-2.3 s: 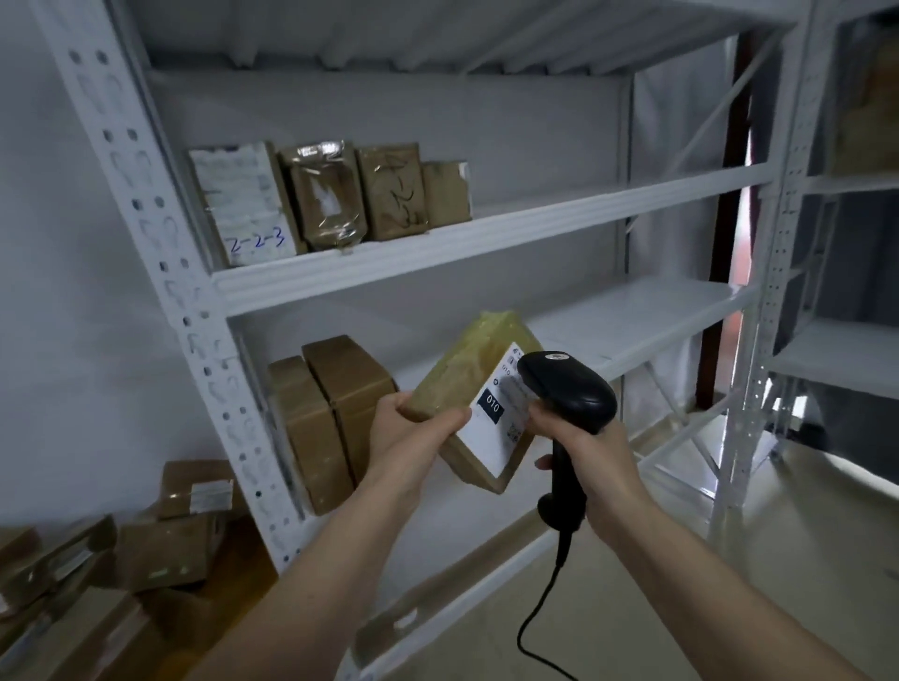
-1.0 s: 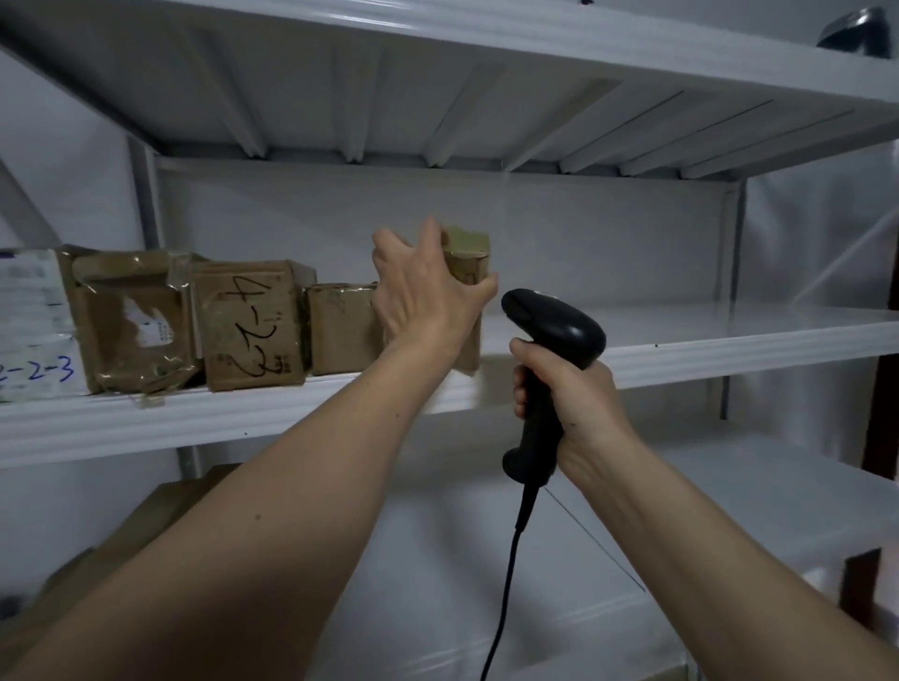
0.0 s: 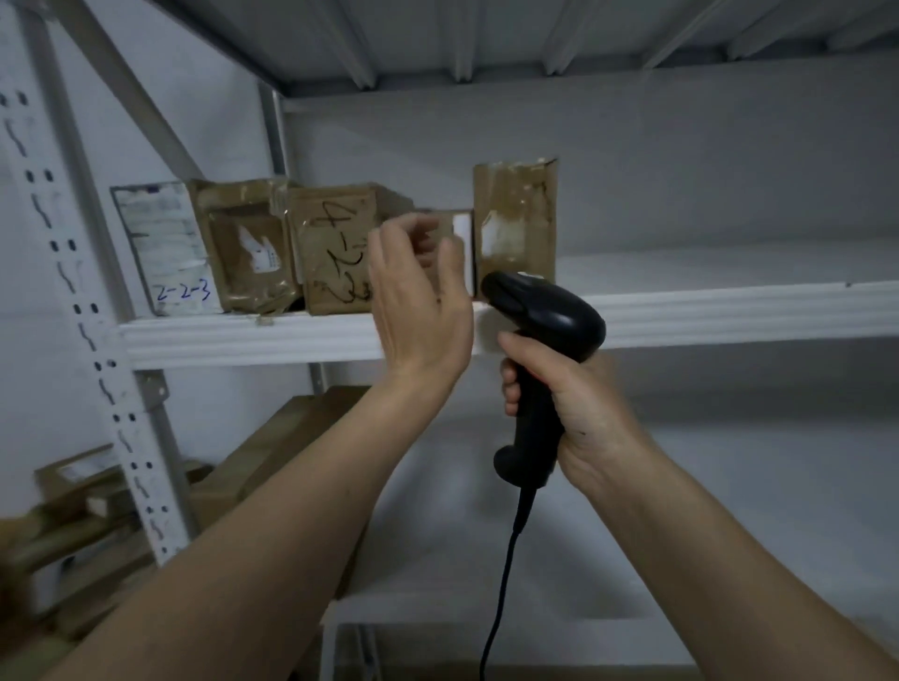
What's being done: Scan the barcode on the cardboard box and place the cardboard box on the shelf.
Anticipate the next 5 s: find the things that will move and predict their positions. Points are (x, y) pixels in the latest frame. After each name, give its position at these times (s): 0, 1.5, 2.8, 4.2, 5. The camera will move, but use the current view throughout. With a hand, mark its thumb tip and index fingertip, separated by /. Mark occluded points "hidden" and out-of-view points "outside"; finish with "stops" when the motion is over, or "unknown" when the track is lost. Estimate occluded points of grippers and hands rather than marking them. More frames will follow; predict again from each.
black handheld barcode scanner: (541, 354) outside (51, 620) outside outside
cardboard box marked 3-2-2: hidden outside (32, 666) outside outside
left hand: (439, 242)/(429, 226) outside outside outside outside/(36, 680)
right hand: (493, 342)/(497, 348) outside (24, 619)/(21, 626) outside outside

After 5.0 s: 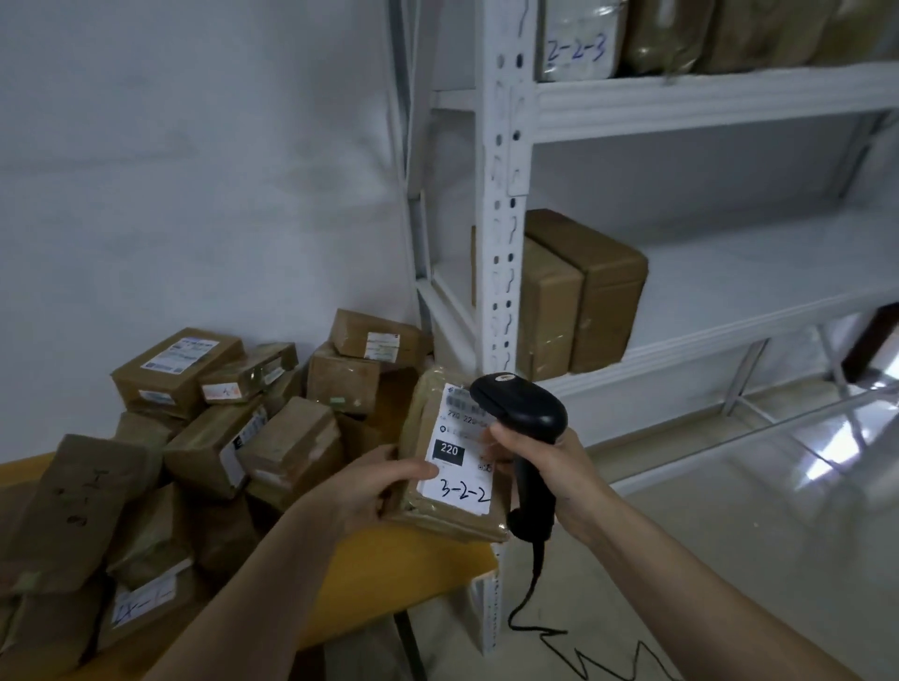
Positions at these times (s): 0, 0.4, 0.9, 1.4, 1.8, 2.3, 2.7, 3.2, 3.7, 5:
black handheld barcode scanner: (530, 438) (716, 419) (893, 372) outside outside outside outside outside outside (465, 426)
cardboard box marked 3-2-2: (452, 456) (600, 421) (747, 326) outside outside outside outside outside outside hidden
left hand: (442, 476)/(430, 461) (614, 429)/(549, 388) (777, 375)/(671, 297) outside/(857, 126) outside outside outside outside (880, 96)/(896, 67) (371, 489)/(359, 478)
right hand: (491, 435)/(487, 425) (682, 409)/(656, 396) (870, 354)/(829, 329) outside outside outside outside outside outside (431, 439)/(441, 441)

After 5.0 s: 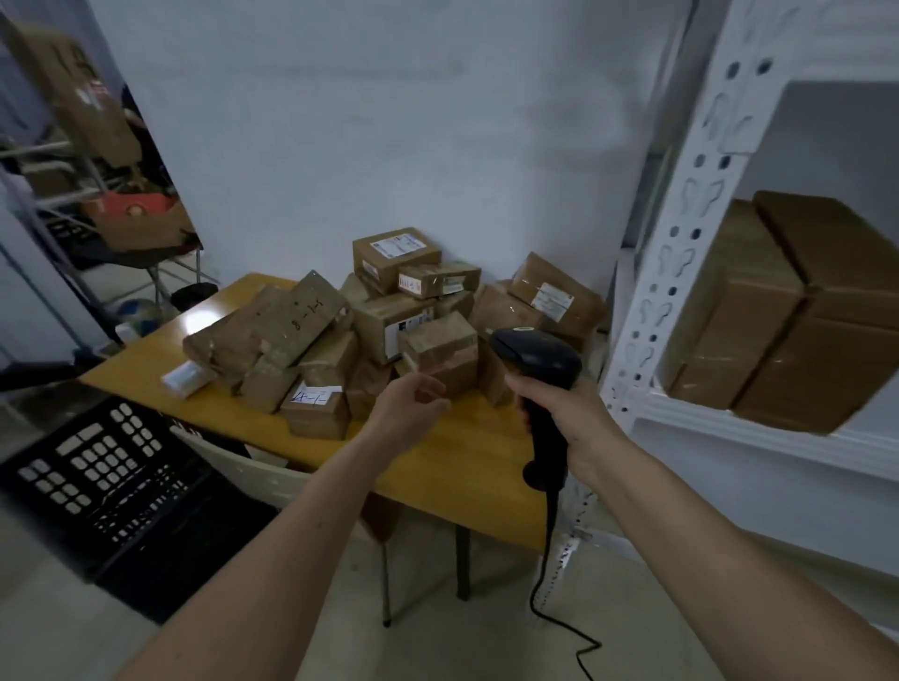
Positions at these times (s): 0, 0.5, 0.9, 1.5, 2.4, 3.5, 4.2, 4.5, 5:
black handheld barcode scanner: (541, 388) (505, 334) (498, 320) (511, 332) (476, 317) (432, 347) (505, 392) (605, 480) outside
small cardboard box marked 4-3-4: (440, 347) (435, 328) (446, 334) (449, 350) (427, 327) (390, 318) (429, 333) (481, 378) (772, 470)
left hand: (446, 400)/(443, 387) (433, 356)/(410, 341) (450, 353)/(423, 325) (453, 349)/(429, 344) (427, 352)/(435, 346) (390, 344)/(379, 319) (434, 366)/(406, 332) (491, 425)/(469, 375) (781, 557)/(733, 478)
right hand: (501, 381)/(510, 389) (477, 328)/(481, 334) (473, 313)/(477, 318) (488, 321)/(493, 326) (443, 310)/(459, 306) (400, 334)/(409, 360) (463, 371)/(472, 392) (554, 443)/(559, 481) outside

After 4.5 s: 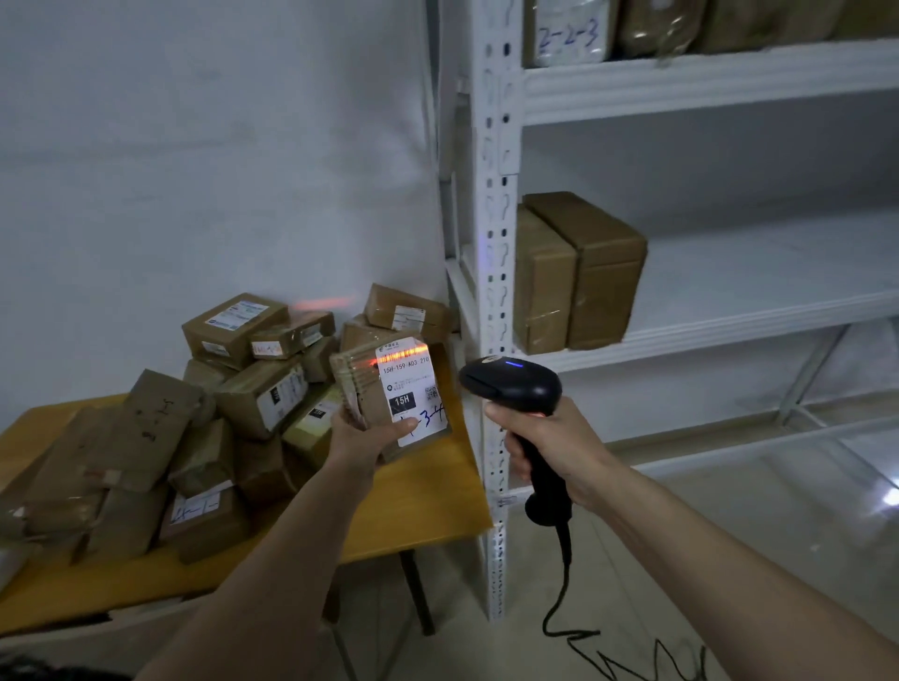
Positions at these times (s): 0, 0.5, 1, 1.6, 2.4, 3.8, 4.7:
black handheld barcode scanner: (525, 418) (772, 394) outside outside outside outside (885, 187)
small cardboard box marked 4-3-4: (392, 396) (619, 365) (858, 182) outside outside outside outside
left hand: (419, 429)/(377, 400) (637, 412)/(593, 384) (823, 249)/(762, 181) outside/(835, 18) outside outside (775, 211)/(789, 186)
right hand: (480, 411)/(497, 435) (714, 383)/(722, 356) outside outside outside outside (863, 182)/(852, 186)

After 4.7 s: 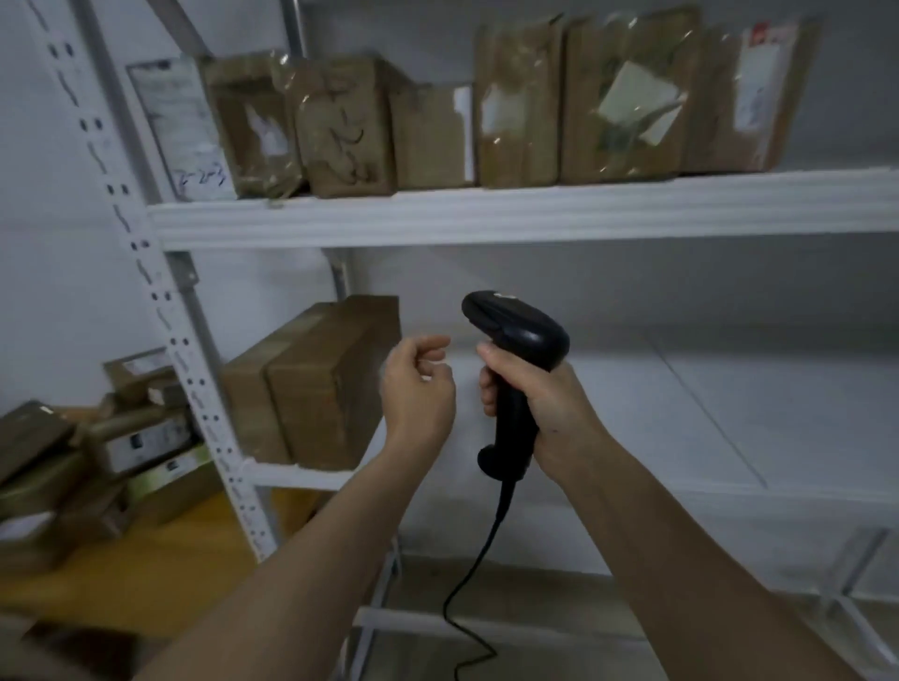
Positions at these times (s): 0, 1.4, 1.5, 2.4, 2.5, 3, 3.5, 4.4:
black handheld barcode scanner: (515, 365) (83, 488) (112, 474) (180, 438) (183, 442) (191, 441) (162, 417) (98, 409)
yellow-taped cardboard box with 220 label: (174, 483) (174, 483) (174, 483) (176, 473) (182, 474) (189, 458) (151, 432) (129, 399)
left hand: (432, 368)/(445, 342) (40, 524)/(52, 521) (66, 509)/(75, 507) (157, 500)/(158, 467) (161, 502)/(157, 465) (164, 474)/(172, 472) (128, 439)/(158, 435) (118, 408)/(131, 398)
right hand: (475, 356)/(475, 358) (52, 489)/(65, 492) (85, 472)/(96, 475) (168, 428)/(170, 439) (171, 432)/(177, 441) (174, 429)/(194, 433) (142, 411)/(153, 416) (78, 401)/(90, 421)

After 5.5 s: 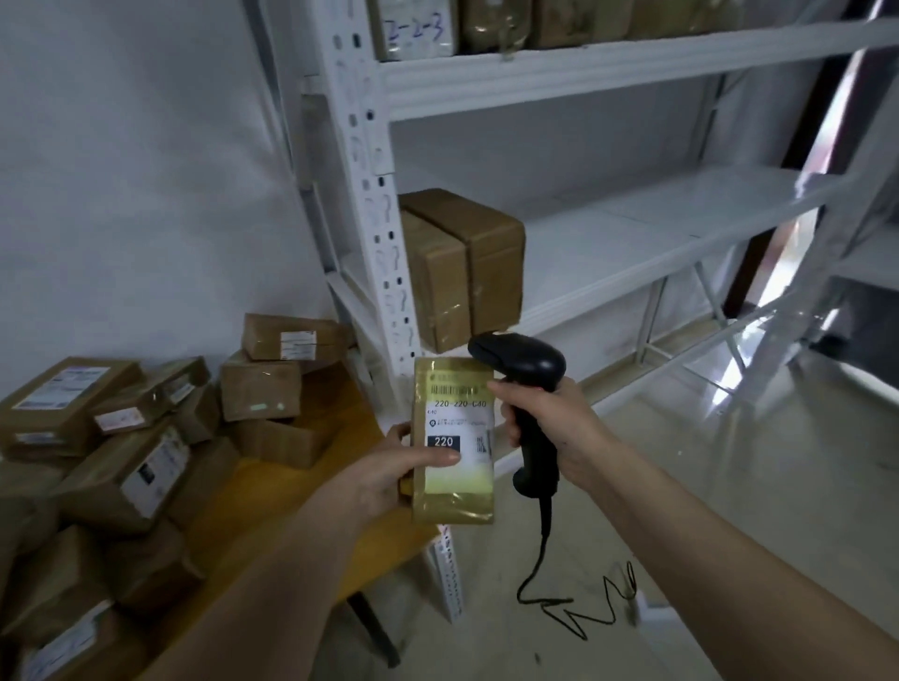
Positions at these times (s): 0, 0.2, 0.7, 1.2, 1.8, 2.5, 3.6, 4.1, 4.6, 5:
black handheld barcode scanner: (528, 393) (609, 404) (670, 335) (731, 246) outside outside (833, 66) (679, 228) (474, 400) (353, 463)
yellow-taped cardboard box with 220 label: (454, 440) (513, 423) (589, 340) (654, 234) (843, 41) outside outside outside hidden hidden
left hand: (464, 468)/(437, 427) (533, 452)/(496, 415) (599, 362)/(556, 332) (657, 268)/(612, 230) (857, 55)/(787, 29) outside (769, 16)/outside (590, 255)/(594, 239) (390, 466)/(384, 451) (290, 551)/(279, 540)
right hand: (485, 389)/(495, 405) (566, 395)/(572, 408) (633, 324)/(634, 319) (698, 232)/(709, 221) (884, 72)/(890, 71) (880, 9)/(886, 11) (807, 60)/(810, 60) (651, 231)/(655, 231) (442, 413)/(448, 415) (313, 485)/(330, 486)

